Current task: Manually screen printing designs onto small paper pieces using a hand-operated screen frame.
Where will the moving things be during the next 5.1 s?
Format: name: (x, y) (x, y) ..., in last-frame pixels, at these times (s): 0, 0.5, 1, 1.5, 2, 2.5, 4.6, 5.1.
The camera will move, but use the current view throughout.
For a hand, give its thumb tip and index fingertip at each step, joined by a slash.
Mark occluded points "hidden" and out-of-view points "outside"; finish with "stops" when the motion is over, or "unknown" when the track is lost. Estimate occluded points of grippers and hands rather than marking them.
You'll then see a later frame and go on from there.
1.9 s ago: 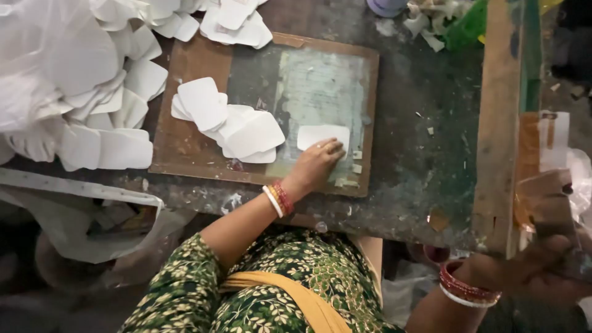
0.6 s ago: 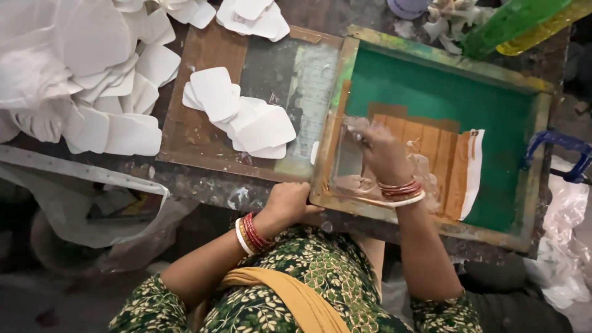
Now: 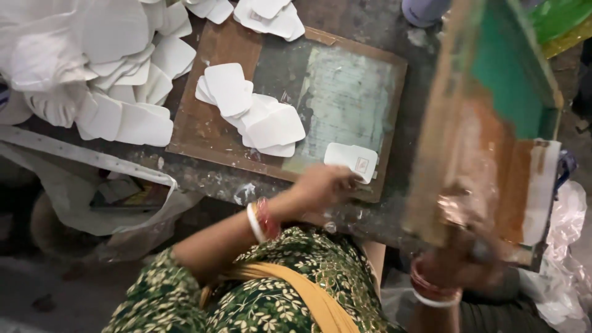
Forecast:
wooden screen frame with green mesh: (490, 125) (551, 129) (544, 131) (530, 154) (533, 150) (439, 141) (539, 105) (536, 135)
small squeegee: (472, 227) (495, 231) (521, 237) (548, 242) (552, 235) (364, 183) (559, 214) (553, 221)
white paper piece: (351, 162) (306, 42) hidden hidden hidden hidden hidden hidden
white paper piece: (276, 128) (276, 128) (302, 133) (335, 152) (342, 159) (324, 151) hidden hidden
white paper piece: hidden hidden hidden (275, 131) (275, 131) (275, 131) (285, 118) (332, 149)
left hand: (352, 198)/(359, 183) (297, 82)/(284, 73) (312, 128)/(313, 117) (345, 179)/(355, 167) (351, 187)/(359, 184) (328, 209)/(309, 198) (283, 127)/(282, 127) (331, 176)/(342, 164)
right hand: (450, 218)/(461, 223) (557, 273)/(558, 261) (553, 271)/(564, 263) (564, 276)/(571, 275) (561, 271)/(567, 270) (366, 182)/(368, 174) (560, 247)/(569, 241) (557, 254)/(572, 254)

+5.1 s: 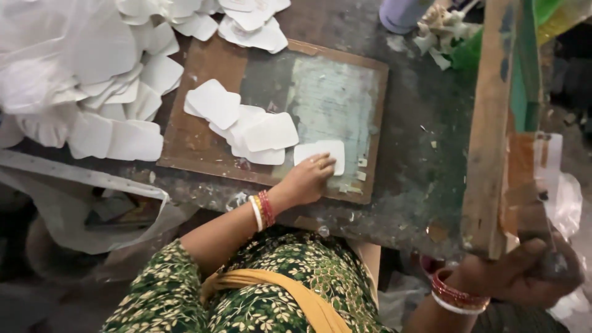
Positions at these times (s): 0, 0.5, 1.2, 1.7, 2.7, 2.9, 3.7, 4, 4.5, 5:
wooden screen frame with green mesh: (509, 130) (512, 134) (431, 136) (423, 137) (477, 123) (488, 120) (491, 133) (490, 135) (498, 137) (440, 127)
small squeegee: (531, 211) (532, 213) (398, 182) (349, 169) (488, 203) (518, 213) (518, 212) (517, 210) (523, 209) (396, 194)
white paper piece: (319, 155) (332, 156) (313, 155) (313, 155) (343, 166) (335, 117) hidden hidden hidden hidden
white paper piece: (271, 132) (271, 132) (271, 132) (271, 132) (271, 132) (271, 132) (313, 165) (324, 146) (337, 159) (321, 157)
left hand: (321, 181)/(330, 169) (342, 183)/(352, 176) (322, 205)/(309, 198) (320, 211)/(298, 198) (323, 157)/(322, 145) (308, 120)/(306, 112) (318, 155)/(319, 150) (338, 168)/(338, 166) (347, 184)/(356, 174) (336, 199)/(334, 204)
right hand: (537, 243)/(552, 241) (540, 244)/(554, 237) (403, 195)/(408, 192) (351, 171)/(356, 169) (481, 229)/(495, 226) (512, 239)/(526, 242) (519, 241)/(530, 241) (523, 238)/(533, 239) (529, 237)/(541, 235) (400, 198)/(403, 187)

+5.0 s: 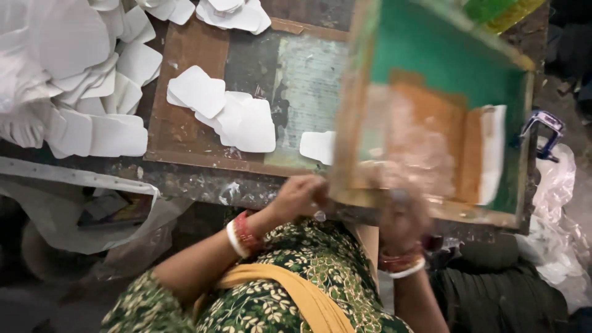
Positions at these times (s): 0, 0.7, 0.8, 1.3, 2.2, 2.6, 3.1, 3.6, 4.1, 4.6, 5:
wooden screen frame with green mesh: (433, 111) (416, 129) (420, 126) (493, 106) (501, 112) (499, 117) (510, 122) (509, 128) (454, 114) (422, 130) (429, 125)
small squeegee: (388, 183) (336, 184) (348, 186) (514, 201) (528, 203) (523, 208) (528, 204) (527, 204) (429, 195) (345, 132) (367, 188)
white paper piece: (318, 146) (318, 146) (318, 146) (334, 155) hidden hidden hidden hidden hidden hidden hidden
white paper piece: (255, 125) (255, 125) (255, 125) (255, 125) (256, 121) (254, 118) (310, 144) (328, 147) (314, 151) stops
left hand: (327, 190)/(326, 195) (311, 208)/(296, 198) (319, 214)/(308, 204) (320, 138)/(321, 133) (260, 134)/(259, 122) (266, 129)/(260, 134) (322, 162)/(323, 151) (336, 174)/(346, 163) (330, 192)/(339, 192) (309, 205)/(294, 193) (327, 224)/(320, 210)
right hand: (392, 188)/(395, 176) (339, 204)/(331, 189) (350, 204)/(351, 192) (506, 235)/(523, 228) (531, 242)/(566, 241) (531, 243)/(557, 240) (535, 236)/(542, 236) (533, 239)/(543, 236) (424, 198)/(431, 190) (345, 149)/(337, 138) (365, 205)/(368, 196)

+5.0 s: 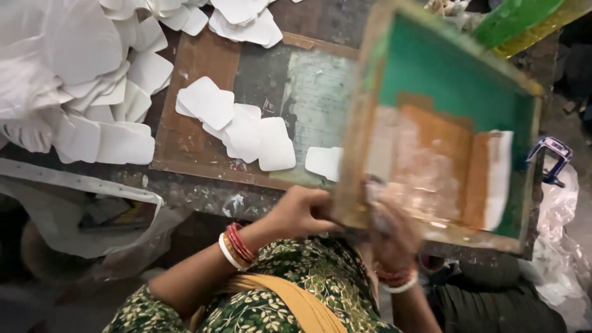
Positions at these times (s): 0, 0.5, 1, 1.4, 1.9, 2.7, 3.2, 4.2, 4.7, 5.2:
wooden screen frame with green mesh: (439, 134) (524, 133) (524, 128) (538, 127) (507, 129) (502, 127) (426, 135) (517, 124) (518, 126) (520, 128)
small squeegee: (376, 194) (548, 236) (550, 226) (560, 226) (531, 215) (512, 200) (355, 149) (539, 224) (543, 219) (546, 214)
white paper piece: (324, 162) (330, 136) (253, 20) stops
white paper piece: (276, 143) (276, 143) (274, 137) (310, 145) (321, 144) (332, 156) (312, 152) (346, 165) hidden hidden
small stack of white paper pieces: (205, 102) (205, 102) (205, 102) (205, 102) (205, 102) (205, 102) (205, 102) (205, 102) (204, 98) (241, 124)
white paper piece: hidden hidden hidden (250, 138) (250, 138) (250, 138) (250, 138) (250, 138) (250, 138) (292, 161)
left hand: (334, 230)/(327, 215) (321, 128)/(320, 122) (276, 166)/(284, 154) (316, 144)/(330, 140) (336, 167)/(345, 159) (345, 186)/(353, 180) (318, 209)/(299, 199) (331, 152)/(331, 143) (231, 113)/(226, 87) (273, 158)/(281, 154)
right hand: (373, 212)/(377, 203) (549, 271)/(568, 271) (524, 262)/(559, 275) (563, 263)/(559, 242) (542, 249)/(552, 247) (524, 233)/(533, 228) (354, 149)/(360, 151) (470, 251)/(477, 240) unknown

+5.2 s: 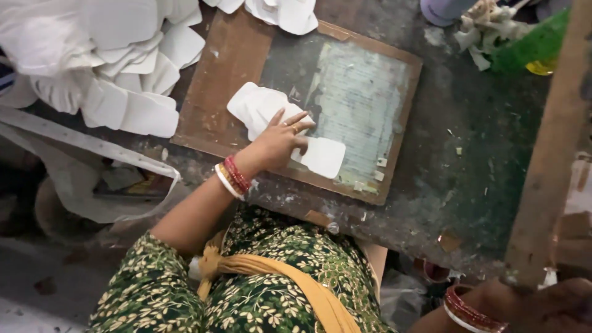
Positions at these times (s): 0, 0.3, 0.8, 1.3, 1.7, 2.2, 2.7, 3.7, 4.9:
wooden screen frame with green mesh: (557, 153) (559, 164) (551, 169) (482, 139) (445, 144) (445, 150) (518, 135) (548, 141) (556, 160)
small squeegee: (574, 242) (572, 248) (563, 250) (432, 211) (362, 186) (357, 182) (510, 223) (562, 232) (565, 231)
white paper piece: (321, 156) (328, 154) (364, 160) (364, 151) (364, 151) (364, 151) (352, 160) (270, 18) (270, 18)
white paper piece: hidden hidden hidden hidden hidden hidden hidden (305, 126) (353, 146)
left hand: (294, 152)/(302, 150) (336, 180)/(341, 174) (355, 187)/(368, 179) (350, 208)/(352, 206) (328, 208)/(308, 197) (329, 212)/(310, 199) (344, 155)/(342, 140) (318, 137)/(320, 138) (364, 171)/(368, 169)
right hand: (583, 293)/(590, 292) (573, 291)/(588, 289) (574, 284)/(585, 286) (437, 215)/(446, 209) (373, 188)/(380, 184) (358, 196)/(353, 184) (511, 252)/(526, 249) (565, 270)/(580, 270) (576, 266)/(591, 261)

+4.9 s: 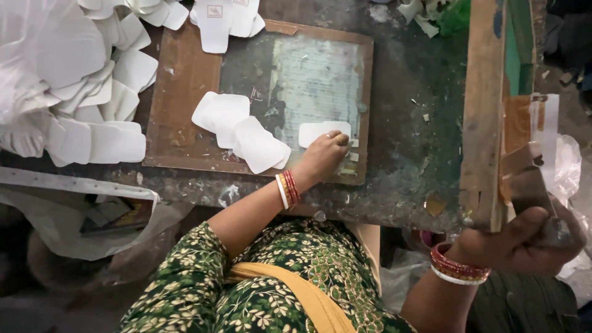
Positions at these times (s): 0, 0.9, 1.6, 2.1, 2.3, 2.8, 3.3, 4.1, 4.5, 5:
wooden screen frame with green mesh: (507, 111) (415, 116) (454, 87) (506, 101) (508, 98) (509, 103) (502, 102) (499, 105) (418, 110) (414, 114)
small squeegee: (527, 180) (340, 136) (451, 187) (544, 194) (541, 192) (542, 187) (531, 186) (524, 181) (373, 165) (343, 116)
white paper piece: (324, 133) (300, 143) (325, 142) (293, 59) hidden hidden hidden hidden hidden hidden
white paper piece: (258, 145) (258, 145) (258, 145) (258, 145) (258, 145) (252, 142) (290, 126) (322, 144) (302, 143) (302, 143)
left hand: (339, 156)/(343, 154) (308, 203)/(293, 194) (326, 171)/(329, 152) (273, 82)/(267, 74) (261, 133)/(263, 123) (262, 172)/(266, 156) (297, 136)/(288, 135) (338, 170)/(347, 158) (316, 188)/(311, 192) (312, 199)/(292, 189)
right hand: (541, 213)/(558, 204) (342, 152)/(335, 137) (409, 201)/(419, 188) (547, 237)/(562, 229) (541, 238)/(546, 229) (546, 234)/(547, 235) (537, 219)/(540, 218) (529, 216)/(546, 206) (385, 177)/(390, 168) (343, 126)/(346, 123)

